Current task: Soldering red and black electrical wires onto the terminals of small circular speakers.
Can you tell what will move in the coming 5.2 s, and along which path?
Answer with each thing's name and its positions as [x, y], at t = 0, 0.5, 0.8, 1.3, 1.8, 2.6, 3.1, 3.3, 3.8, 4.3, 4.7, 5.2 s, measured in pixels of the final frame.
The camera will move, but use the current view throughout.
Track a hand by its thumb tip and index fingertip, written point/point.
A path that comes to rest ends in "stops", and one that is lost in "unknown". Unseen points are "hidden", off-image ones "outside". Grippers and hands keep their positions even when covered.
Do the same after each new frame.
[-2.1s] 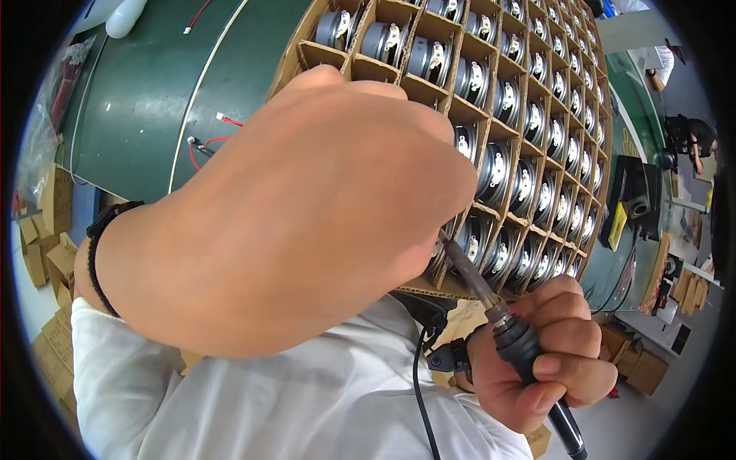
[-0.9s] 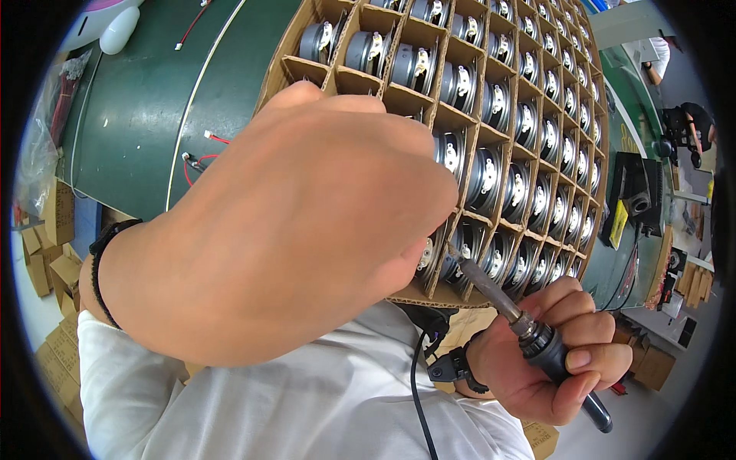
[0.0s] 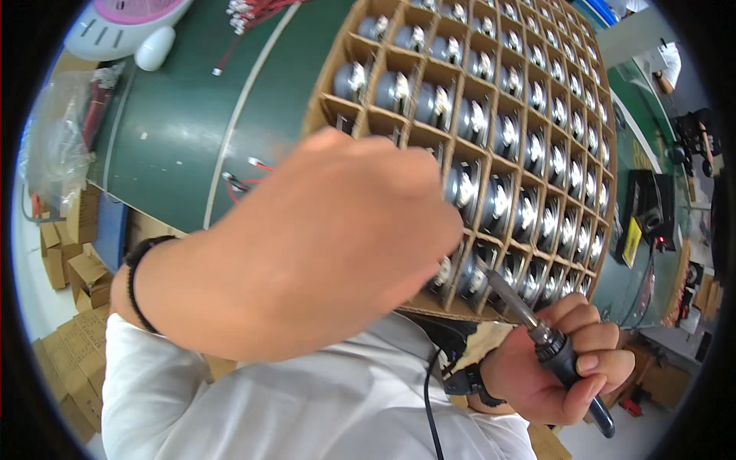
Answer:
soldering iron with black handle: [551, 345] [551, 344] [551, 344] [543, 344] [540, 344] [526, 342] [521, 346] [521, 343] [522, 344] [543, 352] stops
right hand: [598, 385]/[585, 367] [602, 386]/[584, 366] [601, 391]/[587, 362] [595, 394]/[582, 360] [594, 395]/[582, 359] [571, 389]/[565, 361] [564, 393]/[561, 365] [563, 393]/[560, 363] [566, 393]/[563, 362] [589, 394]/[577, 373] [594, 392]/[580, 371] [598, 390]/[584, 371]

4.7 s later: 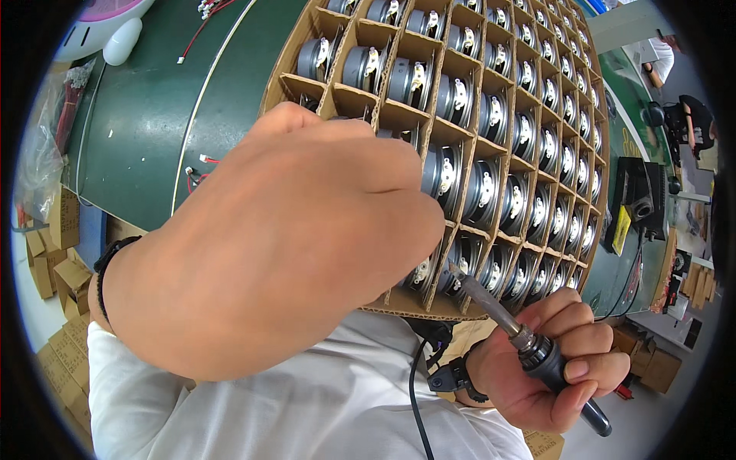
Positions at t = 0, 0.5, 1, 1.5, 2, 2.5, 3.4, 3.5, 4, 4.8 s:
soldering iron with black handle: [536, 352] [542, 352] [621, 295] [621, 276] [616, 278] [619, 288] [559, 347] [555, 346] [537, 349] [532, 346]
red and black wire lead with white plug: [204, 26] [204, 26] [204, 26] [204, 16] [204, 10] outside [463, 274] [470, 271] hidden hidden
left hand: [377, 248]/[396, 246] [367, 246]/[387, 246] [375, 248]/[392, 240] [230, 1]/outside outside outside [398, 254]/[427, 245] [405, 257]/[429, 247] [408, 255]/[429, 249] [411, 255]/[428, 260]
right hand: [591, 397]/[575, 373] [594, 395]/[579, 373] [648, 344]/[637, 318] [644, 318]/[631, 297] [642, 317]/[626, 300] [644, 333]/[637, 305] [608, 394]/[594, 363] [608, 390]/[591, 364] [582, 396]/[571, 370] [562, 399]/[564, 371]

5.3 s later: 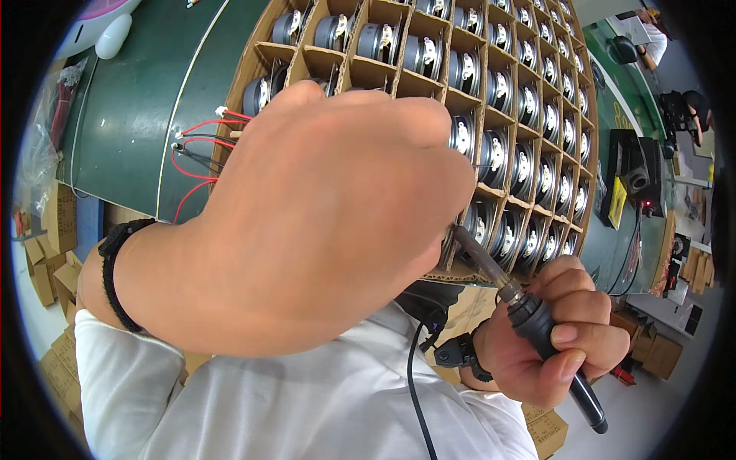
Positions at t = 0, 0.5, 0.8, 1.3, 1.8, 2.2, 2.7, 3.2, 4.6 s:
soldering iron with black handle: [527, 312] [525, 319] [545, 318] [619, 267] [629, 269] [619, 286] [537, 340] [516, 337] [536, 340]
left hand: [392, 214]/[407, 210] [392, 211]/[407, 212] [389, 213]/[404, 214] [381, 215]/[401, 214] [380, 218]/[399, 217] [421, 221]/[437, 200] [382, 239]/[405, 239] stops
right hand: [571, 383]/[569, 338] [564, 378]/[561, 344] [589, 373]/[576, 346] [633, 341]/[638, 284] [637, 341]/[638, 273] [636, 355]/[637, 290] [585, 387]/[571, 351] [546, 404]/[550, 356] [581, 384]/[567, 355]

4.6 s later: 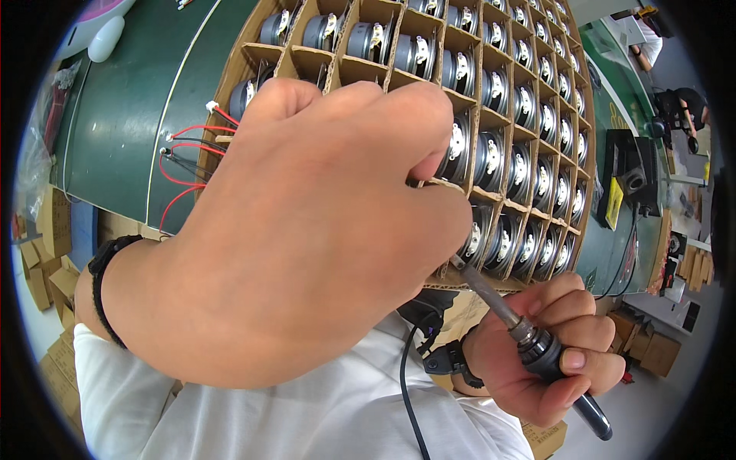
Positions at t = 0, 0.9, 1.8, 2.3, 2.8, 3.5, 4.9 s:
soldering iron with black handle: [536, 347] [636, 283] [628, 171] [622, 180] [626, 191] [622, 364] [611, 274]
red and black wire lead with white plug: hidden [361, 215] [349, 209] [365, 209] [382, 209] [336, 191] [336, 191]
small bundle of silver solder wire: hidden [600, 176] [600, 176] [600, 176] [598, 182] [538, 307] [497, 218]
left hand: [378, 245]/[400, 247] [358, 241]/[378, 227] [369, 246]/[392, 231] [366, 248]/[390, 235] [379, 256]/[405, 230] [594, 217]/[579, 220] [529, 227]/[508, 240]
right hand: [583, 391]/[568, 362] [649, 306]/[643, 288] [598, 198]/[616, 178] [586, 200]/[611, 176] [586, 206]/[619, 191] [580, 391]/[639, 383] [637, 285]/[625, 277]

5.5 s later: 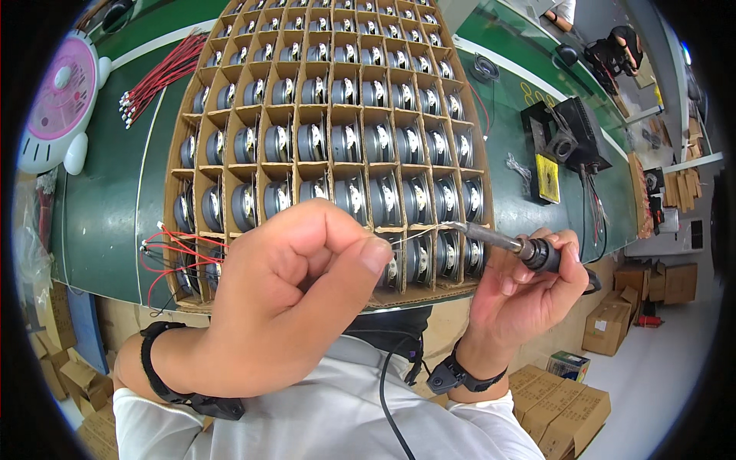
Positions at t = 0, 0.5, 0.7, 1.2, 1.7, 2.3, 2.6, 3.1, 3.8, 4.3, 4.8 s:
soldering iron with black handle: [539, 254] [562, 285] [561, 309] [604, 231] [587, 213] [576, 205] [576, 209] [576, 214] [518, 291] [478, 313] [464, 310]
small bundle of silver solder wire: [399, 240] [413, 311] [474, 316] [519, 176] stops
red and black wire lead with white plug: hidden hidden hidden hidden hidden [131, 166] [152, 144] [126, 173] stops
red and black wire lead with white plug: hidden hidden hidden hidden hidden hidden hidden [101, 127] [323, 274] [356, 275] [355, 222]
left hand: [369, 254]/[368, 266] [412, 190]/[435, 206] [466, 209]/[483, 221] [461, 310]/[462, 253] [145, 124]/[138, 119] [114, 187]/[110, 182] [149, 153]/[142, 151] [88, 109]/[95, 92] [286, 283]/[292, 272] [319, 284]/[332, 276] [321, 269]/[332, 260]
right hand: [574, 252]/[556, 248] [461, 347]/[554, 314] [452, 334]/[548, 339] [563, 237]/[600, 232] [555, 234]/[571, 221] [550, 231]/[567, 213] [548, 233]/[567, 215] [562, 243]/[568, 219] [596, 310]/[557, 291] [561, 334]/[536, 323] [546, 341]/[525, 323]

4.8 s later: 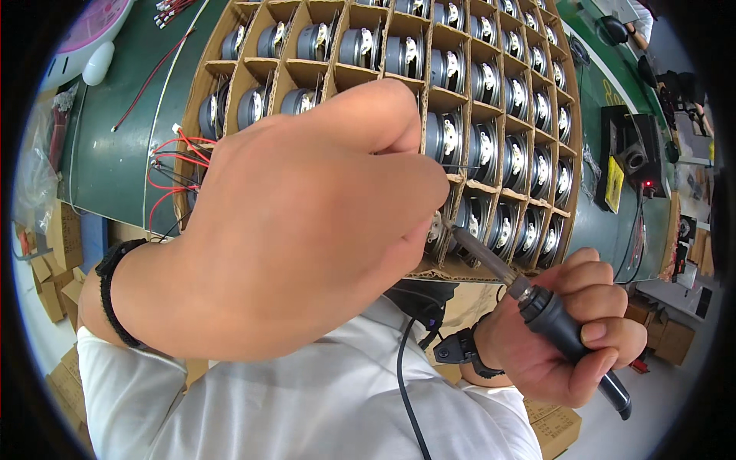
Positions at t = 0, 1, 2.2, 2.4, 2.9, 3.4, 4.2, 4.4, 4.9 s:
soldering iron with black handle: [537, 306] [520, 313] [628, 281] [640, 256] [636, 251] [561, 322] [528, 322] stops
red and black wire lead with white plug: [443, 168] hidden [460, 159] [460, 161] [467, 142] hidden hidden hidden hidden
left hand: [383, 217]/[403, 209] [384, 213]/[400, 209] [378, 218]/[398, 210] [375, 219]/[393, 212] [399, 209]/[420, 189] [388, 238]/[404, 232] [379, 235]/[403, 228] [370, 236]/[395, 229] [368, 237]/[393, 232]
right hand: [610, 365]/[593, 339] [564, 394]/[567, 353] [641, 370]/[646, 313] [651, 338]/[656, 271] [649, 328]/[646, 270] [623, 368]/[602, 338] [582, 384]/[578, 346] [577, 386]/[577, 348] [584, 390]/[575, 349]

